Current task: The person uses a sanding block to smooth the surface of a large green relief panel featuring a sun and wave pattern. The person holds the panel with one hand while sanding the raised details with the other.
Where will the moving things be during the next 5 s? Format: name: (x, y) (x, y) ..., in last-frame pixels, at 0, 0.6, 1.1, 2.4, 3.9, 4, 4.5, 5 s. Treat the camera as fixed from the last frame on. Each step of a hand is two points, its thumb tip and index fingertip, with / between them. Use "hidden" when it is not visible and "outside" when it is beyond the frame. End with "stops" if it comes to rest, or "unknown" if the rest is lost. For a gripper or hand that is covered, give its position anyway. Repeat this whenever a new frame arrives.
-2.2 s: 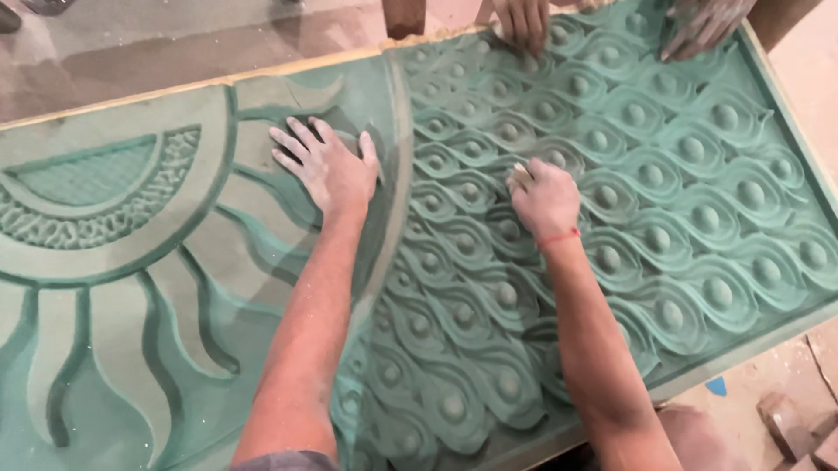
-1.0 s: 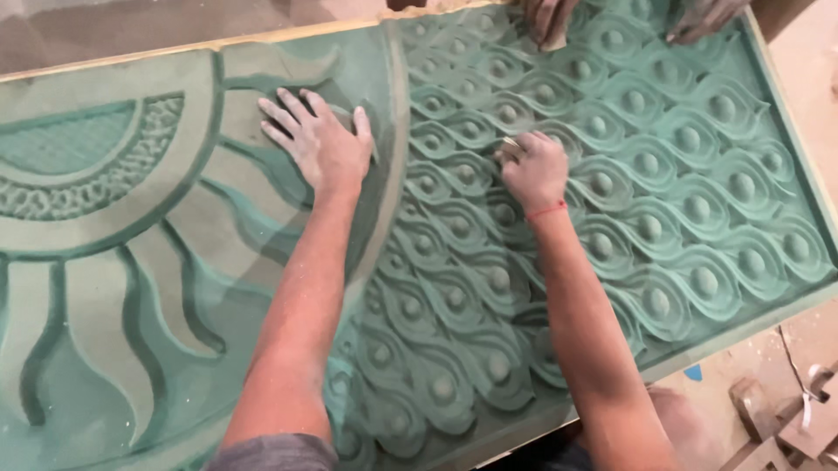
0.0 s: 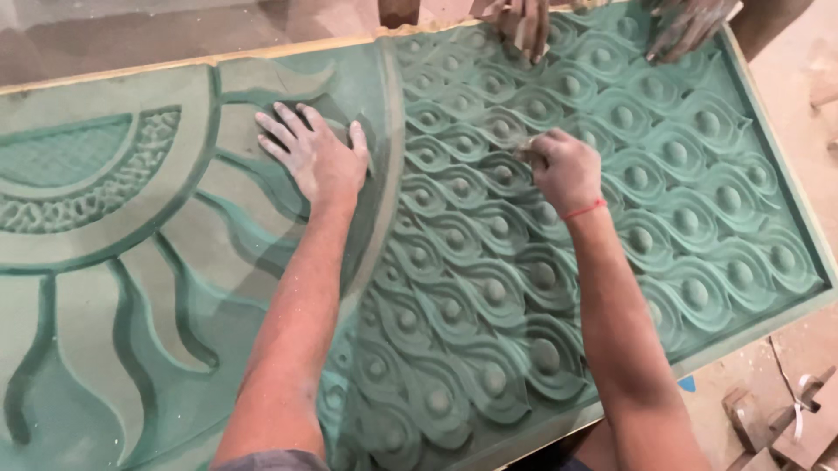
small tan sanding block: (526, 150) (494, 178) (518, 162) (543, 174) (469, 157) (473, 155) (471, 157) (489, 156)
right hand: (524, 158)/(519, 155) (512, 181)/(498, 174) (524, 173)/(507, 166) (559, 186)/(541, 178) (481, 168)/(472, 160) (478, 165)/(469, 157) (480, 164)/(476, 159) (480, 159)/(479, 151)

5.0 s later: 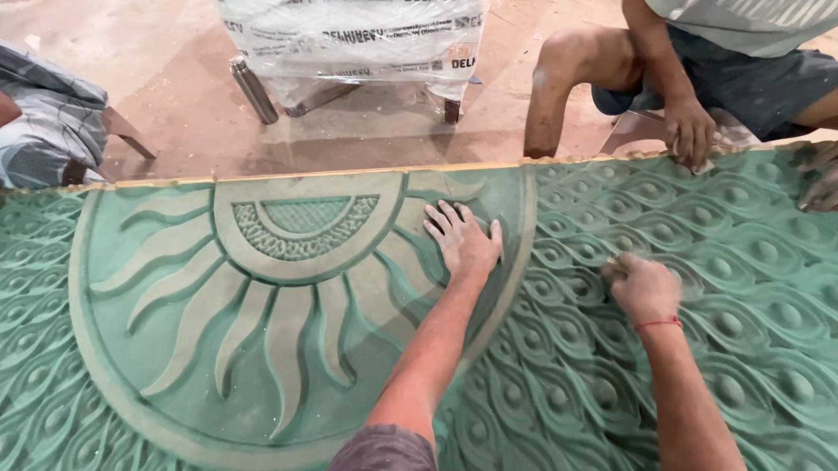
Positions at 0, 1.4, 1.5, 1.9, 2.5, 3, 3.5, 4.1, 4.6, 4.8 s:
small tan sanding block: (611, 268) (651, 253) (667, 268) (555, 271) (668, 383) (724, 416) (762, 452) (717, 395) (728, 384) (717, 308)
left hand: (495, 224)/(455, 203) (491, 225)/(451, 204) (490, 226)/(452, 205) (488, 226)/(448, 203) (497, 218)/(455, 192) (484, 289)/(456, 254) (480, 288)/(452, 257) (501, 229)/(459, 205) (528, 235)/(487, 209) (528, 235)/(488, 210)
right hand: (601, 270)/(601, 263) (647, 260)/(643, 248) (660, 261)/(664, 253) (559, 276)/(558, 271) (668, 393)/(673, 386) (711, 418)/(716, 401) (754, 454)/(761, 435) (719, 373)/(724, 376) (719, 362)/(722, 361) (703, 300)/(716, 298)

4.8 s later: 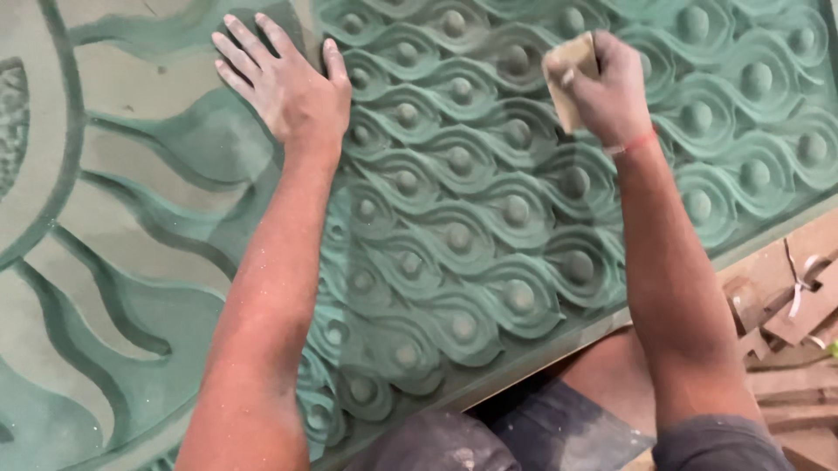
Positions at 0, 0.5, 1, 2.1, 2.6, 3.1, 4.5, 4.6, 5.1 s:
small tan sanding block: (568, 79) (511, 13) (519, 8) (507, 13) (485, 20) (474, 43) (485, 25) (496, 24) (484, 24)
left hand: (330, 44)/(254, 15) (327, 41)/(253, 13) (331, 36)/(255, 6) (324, 42)/(251, 14) (317, 41)/(246, 13) (319, 43)/(247, 15) (336, 28)/outside stops
right hand: (554, 72)/(567, 64) (529, 21)/(524, 15) (503, 15)/(508, 16) (513, 12)/(510, 6) (486, 29)/(477, 18) (488, 38)/(480, 29) (479, 28)/(474, 19) (480, 35)/(474, 28) (483, 22)/(478, 18)

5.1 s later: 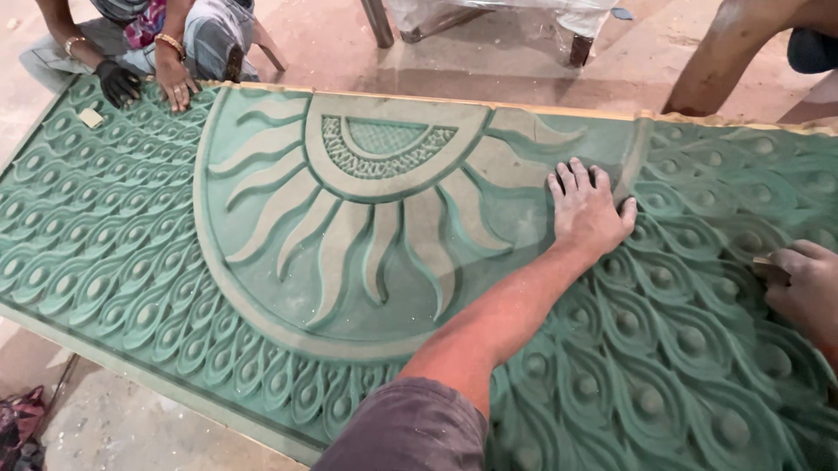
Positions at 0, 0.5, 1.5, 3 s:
small tan sanding block: (770, 268) (788, 277) (765, 263) (782, 261)
right hand: (770, 266)/(766, 261) (766, 274)/(760, 267) (764, 272)/(769, 263) (789, 274)/(796, 265)

